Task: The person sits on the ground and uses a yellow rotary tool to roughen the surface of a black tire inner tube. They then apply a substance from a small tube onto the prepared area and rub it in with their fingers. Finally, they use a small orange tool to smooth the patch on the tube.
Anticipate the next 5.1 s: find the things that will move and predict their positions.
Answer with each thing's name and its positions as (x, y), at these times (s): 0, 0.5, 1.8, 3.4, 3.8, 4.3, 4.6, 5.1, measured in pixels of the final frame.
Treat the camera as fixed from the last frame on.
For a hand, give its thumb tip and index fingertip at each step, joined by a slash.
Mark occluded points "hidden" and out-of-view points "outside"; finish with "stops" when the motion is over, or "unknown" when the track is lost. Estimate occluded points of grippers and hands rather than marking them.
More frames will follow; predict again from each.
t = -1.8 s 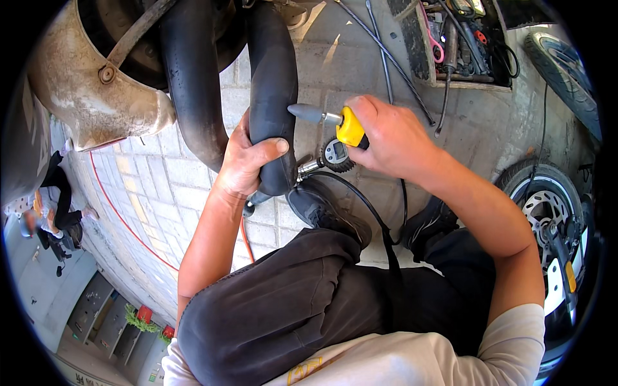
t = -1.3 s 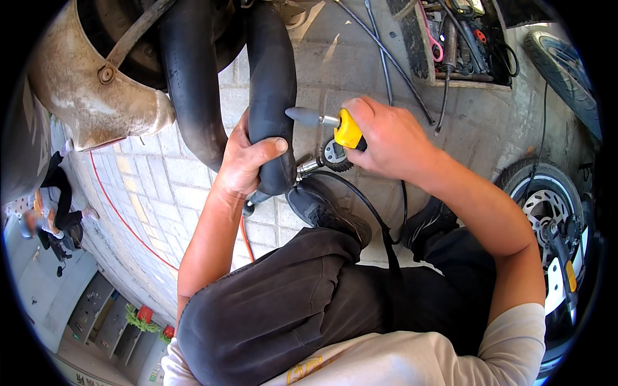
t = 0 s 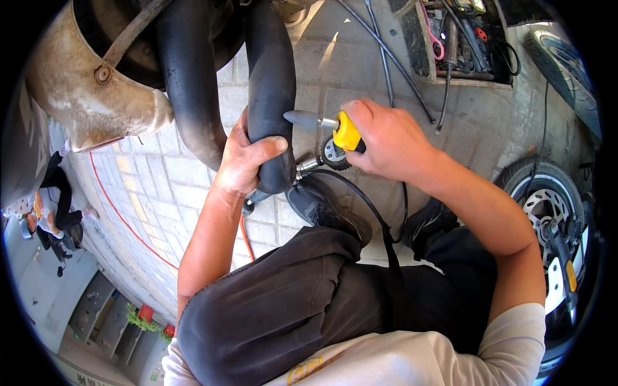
yellow rotary tool: (360, 134) (359, 133) (358, 135) (360, 119) (357, 127) (360, 116) (357, 121) (357, 112)
right hand: (349, 149)/(354, 118) (349, 147)/(353, 116) (351, 148)/(353, 118) (358, 133)/(355, 111) (355, 132)/(352, 109) (357, 125)/(356, 101) (356, 128)/(353, 108) (355, 123)/(354, 95)

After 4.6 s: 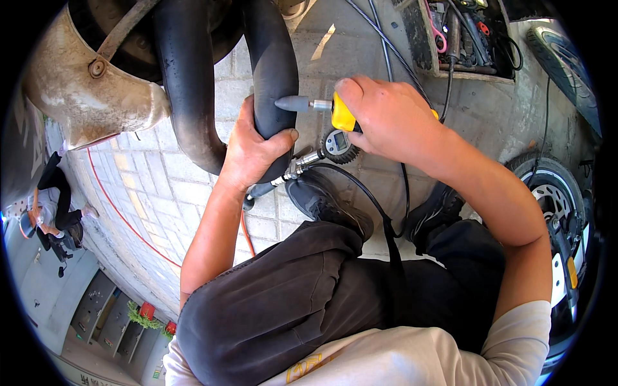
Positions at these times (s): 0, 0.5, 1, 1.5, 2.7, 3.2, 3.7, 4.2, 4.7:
left hand: (291, 133)/(273, 104) (285, 135)/(275, 98) (281, 136)/(280, 100) (276, 139)/(279, 108) (276, 138)/(285, 111) (278, 136)/(286, 114) (282, 134)/(283, 108) (284, 138)/(280, 105) (292, 136)/(278, 102)
right hand: (358, 120)/(355, 100) (357, 116)/(357, 87) (358, 116)/(358, 86) (358, 121)/(360, 89) (355, 135)/(355, 106) (352, 138)/(354, 109) (350, 124)/(354, 94) (348, 125)/(350, 97) (351, 116)/(349, 100)

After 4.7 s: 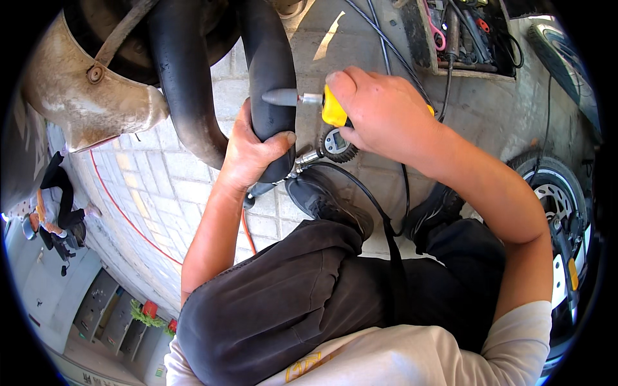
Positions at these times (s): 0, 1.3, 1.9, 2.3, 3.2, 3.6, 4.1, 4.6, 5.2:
black tire inner tube: (272, 83) (267, 90) (271, 79) (263, 91) (272, 90) (259, 93) (262, 88) (272, 88) (273, 88)
yellow rotary tool: (352, 109) (353, 125) (351, 105) (356, 111) (348, 121) (353, 107) (355, 123) (360, 121) (368, 104)
left hand: (289, 136)/(275, 102) (280, 144)/(278, 107) (286, 140)/(273, 106) (281, 142)/(278, 107) (287, 139)/(275, 104) (273, 142)/(280, 109) (269, 144)/(281, 110) (292, 136)/(277, 105) (293, 133)/(267, 113)
right hand: (347, 115)/(344, 99) (344, 128)/(346, 96) (346, 110)/(341, 92) (348, 127)/(350, 93) (346, 114)/(343, 95) (346, 122)/(346, 89) (343, 136)/(345, 103) (359, 119)/(356, 100) (365, 105)/(362, 91)

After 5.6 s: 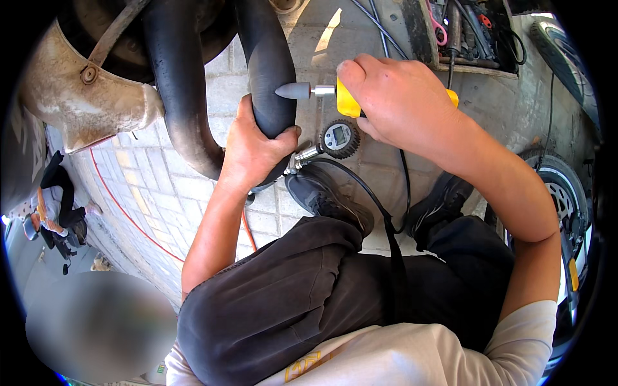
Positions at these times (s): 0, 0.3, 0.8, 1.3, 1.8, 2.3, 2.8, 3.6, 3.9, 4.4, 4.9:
black tire inner tube: (271, 82) (273, 82) (273, 82) (268, 81) (264, 71) (260, 68) (275, 76) (249, 72) (245, 83) (265, 83) (271, 79)
yellow rotary tool: (367, 98) (367, 104) (365, 111) (363, 102) (361, 111) (513, 89) (510, 78) (512, 79) (502, 65) stops
left hand: (293, 129)/(269, 107) (294, 129)/(269, 108) (293, 129)/(267, 108) (295, 130)/(266, 107) (288, 129)/(261, 104) (281, 119)/(257, 99) (307, 129)/(281, 109) (262, 136)/(230, 109) (259, 155)/(214, 106) (270, 156)/(288, 138) (288, 142)/(295, 129)
right hand: (363, 100)/(361, 87) (363, 103)/(360, 89) (364, 103)/(362, 90) (362, 103)/(359, 90) (344, 132)/(360, 100) (495, 97)/(500, 72) (505, 82)/(512, 59) (503, 73)/(513, 61) (473, 14)/(478, 8) outside outside

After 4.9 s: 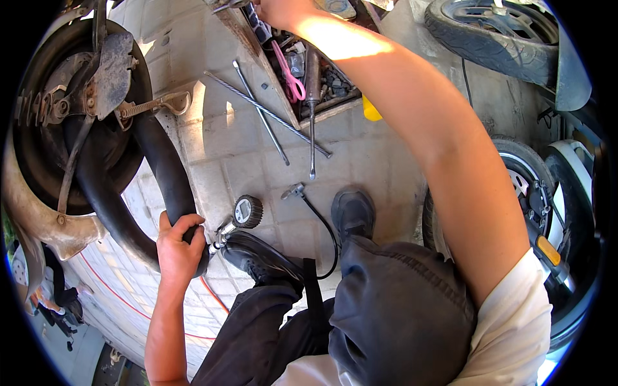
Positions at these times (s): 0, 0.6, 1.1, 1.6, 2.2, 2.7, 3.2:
small red and white glue tube: hidden hidden (327, 131) (223, 219) (206, 229) (208, 224) (209, 223)
left hand: (198, 230)/(199, 220) (205, 251)/(198, 245) (198, 250)/(194, 246) (193, 273)/(186, 269) (210, 257)/(195, 237) (209, 242)/(196, 231) (200, 238)/(196, 232)
right hand: (255, 16)/(259, 9) outside (330, 144)/(316, 123) (218, 228)/(221, 212) (214, 209)/(210, 215) (207, 211)/(206, 222) (208, 207)/(209, 219)

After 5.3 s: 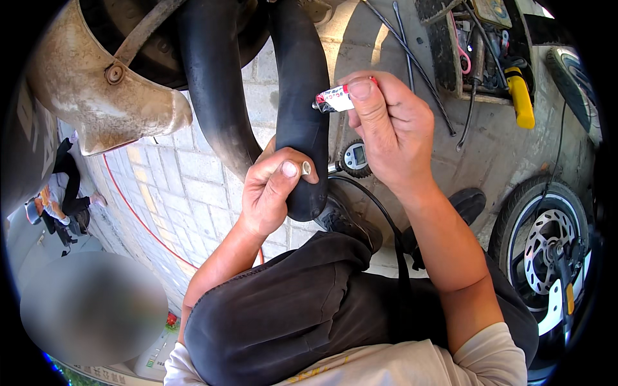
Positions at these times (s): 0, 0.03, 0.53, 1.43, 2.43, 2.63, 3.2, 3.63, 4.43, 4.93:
small red and white glue tube: (338, 98) (338, 99) (336, 98) (338, 105) (341, 150) (343, 150) (351, 147) (360, 132) hidden hidden
small glue tube cap: (306, 168) (306, 168) (309, 168) (308, 168) (309, 161) (314, 164) (328, 160) (339, 141) hidden hidden
left hand: (291, 160)/(311, 179) (291, 160)/(311, 179) (294, 161)/(312, 178) (295, 162)/(312, 178) (296, 156)/(317, 170) (321, 168)/(319, 166) (338, 171)/(325, 158) (331, 175)/(320, 156) (311, 178)/(295, 114) (315, 177)/(295, 109)
right hand: (352, 83)/(341, 90) (350, 84)/(341, 91) (343, 85)/(341, 95) (351, 91)/(346, 95) (359, 127)/(343, 145) (363, 124)/(342, 143) (369, 115)/(354, 143) (390, 99)/(370, 123) (351, 144)/(348, 106) (327, 147)/(321, 105)

